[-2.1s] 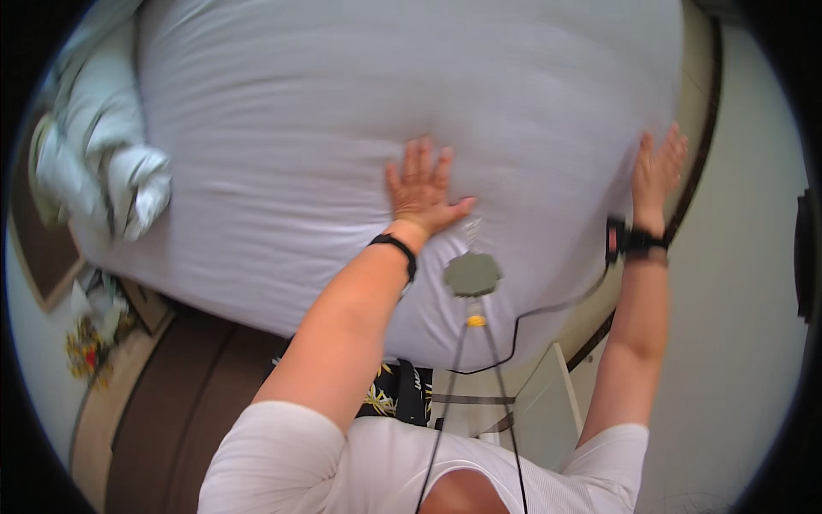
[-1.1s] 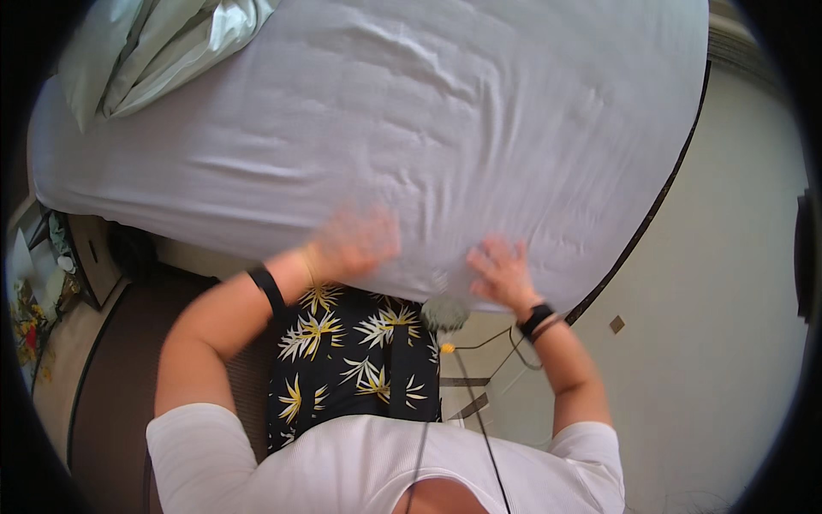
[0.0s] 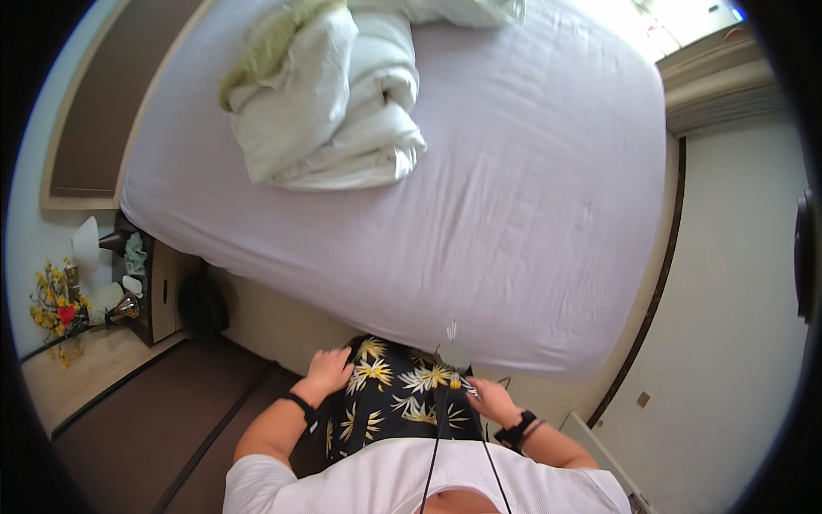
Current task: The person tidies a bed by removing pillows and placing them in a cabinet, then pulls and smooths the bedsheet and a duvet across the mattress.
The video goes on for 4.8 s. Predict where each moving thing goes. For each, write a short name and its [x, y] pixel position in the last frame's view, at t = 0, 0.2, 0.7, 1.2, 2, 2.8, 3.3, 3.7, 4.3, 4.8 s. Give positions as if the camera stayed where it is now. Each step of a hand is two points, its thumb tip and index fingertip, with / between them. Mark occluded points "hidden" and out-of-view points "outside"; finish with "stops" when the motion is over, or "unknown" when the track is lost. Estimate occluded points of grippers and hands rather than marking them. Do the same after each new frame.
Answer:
pale green duvet: [337, 84] [337, 84] [337, 84] [311, 60] [296, 84] [364, 112] [327, 56] [346, 81] [349, 141] [408, 159]
left hand: [350, 369]/[347, 353] [307, 424]/[303, 417] [263, 65]/[245, 41] [263, 296]/[281, 297] [250, 338]/[274, 329] [263, 292]/[278, 275] [308, 245]/[342, 227] [258, 418]/[286, 414] [284, 309]/[311, 296] [293, 234]/[265, 206]
right hand: [469, 397]/[470, 383] [527, 439]/[530, 430] [426, 405]/[444, 368] [386, 317]/[417, 292] [474, 63]/[472, 45] [482, 324]/[459, 306] [237, 343]/[237, 338] [442, 169]/[413, 181] outside/[624, 497] outside

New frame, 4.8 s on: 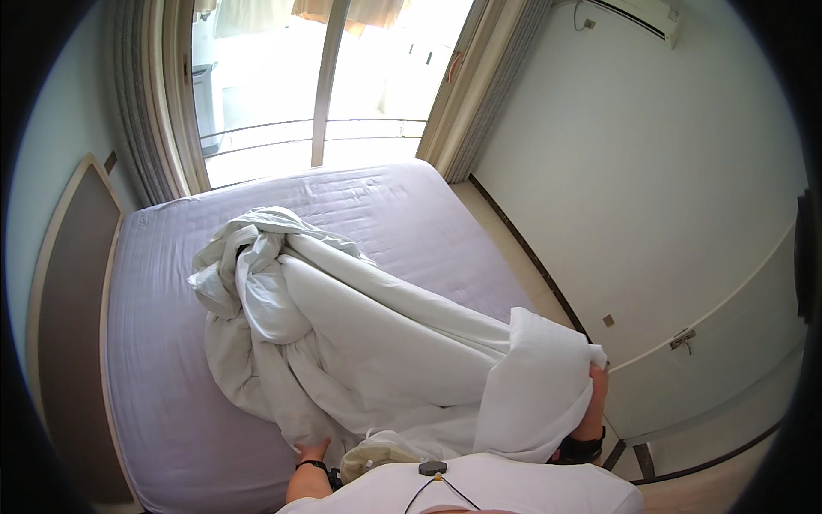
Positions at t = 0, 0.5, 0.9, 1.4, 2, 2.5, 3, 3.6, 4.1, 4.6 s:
pale green duvet: [372, 347] [394, 337] [364, 342] [376, 362] [344, 364] [323, 332] [454, 284] [370, 353] [382, 353] [404, 342]
left hand: [329, 443]/[291, 443] [320, 437]/[294, 454] [259, 397]/[268, 392] unknown
right hand: [594, 367]/[578, 364] [632, 349]/[604, 344] [576, 339]/[558, 336] [584, 322]/[571, 317] [572, 378]/[568, 381] [524, 242]/[526, 239] [643, 260]/[640, 260] [528, 377]/[528, 379] [487, 383]/[486, 387] [515, 417]/[510, 415]

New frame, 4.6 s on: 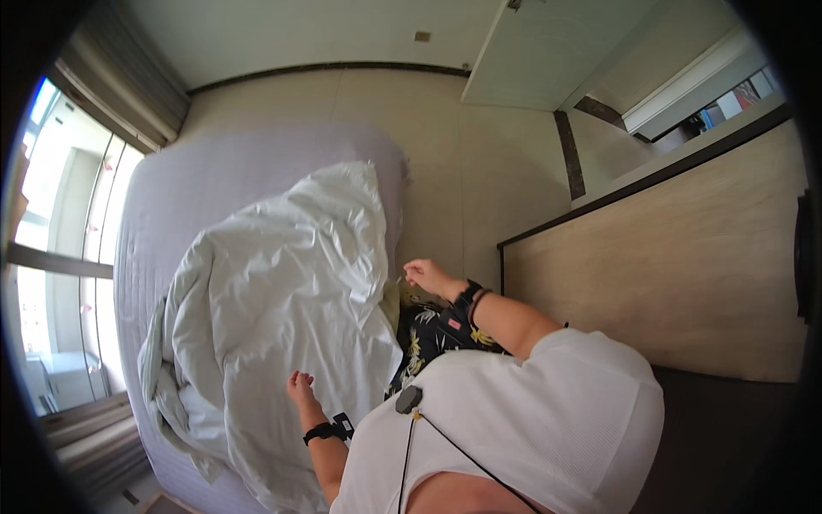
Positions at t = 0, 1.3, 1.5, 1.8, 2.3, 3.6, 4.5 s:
pale green duvet: [276, 321] [276, 321] [276, 321] [276, 321] [276, 321] [251, 330] [224, 329]
left hand: [302, 373]/[300, 369] [345, 139]/[343, 144] [363, 92]/[359, 98] [356, 126]/[355, 135] [311, 117]/[313, 126] [229, 243]/[227, 258] [192, 208]/[200, 214]
right hand: [409, 268]/[406, 267] [500, 17]/[497, 19] [474, 5]/[471, 8] outside outside [163, 113]/[165, 115] [191, 290]/[187, 290]

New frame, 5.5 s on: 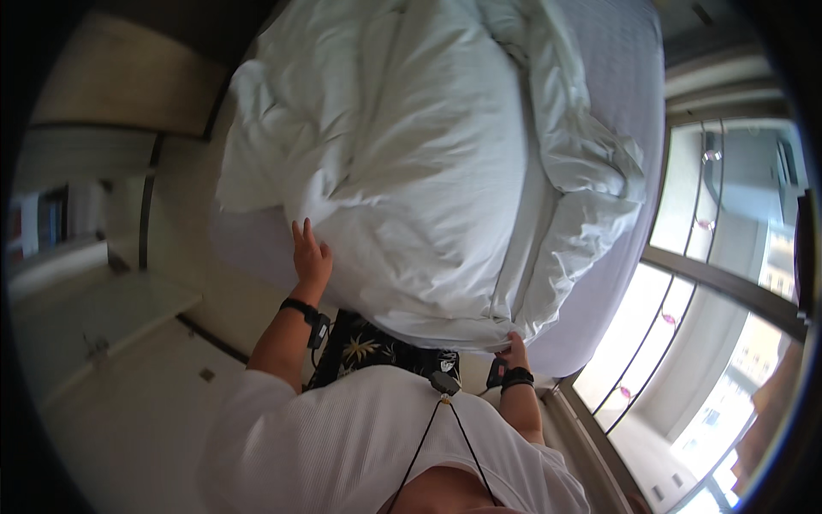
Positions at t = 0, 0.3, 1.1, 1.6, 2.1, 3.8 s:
pale green duvet: [424, 167] [413, 160] [415, 190] [467, 174] [503, 178] [496, 202]
left hand: [321, 245]/[306, 222] [298, 247]/[303, 252] [183, 262]/[174, 254] [340, 323]/[334, 308] [502, 343]/[499, 331] [531, 348]/[535, 326]
right hand: [505, 333]/[502, 334] [579, 383]/[573, 374] [474, 361]/[471, 361] [562, 282]/[553, 282] [634, 265]/[622, 264] [616, 422]/[617, 416]

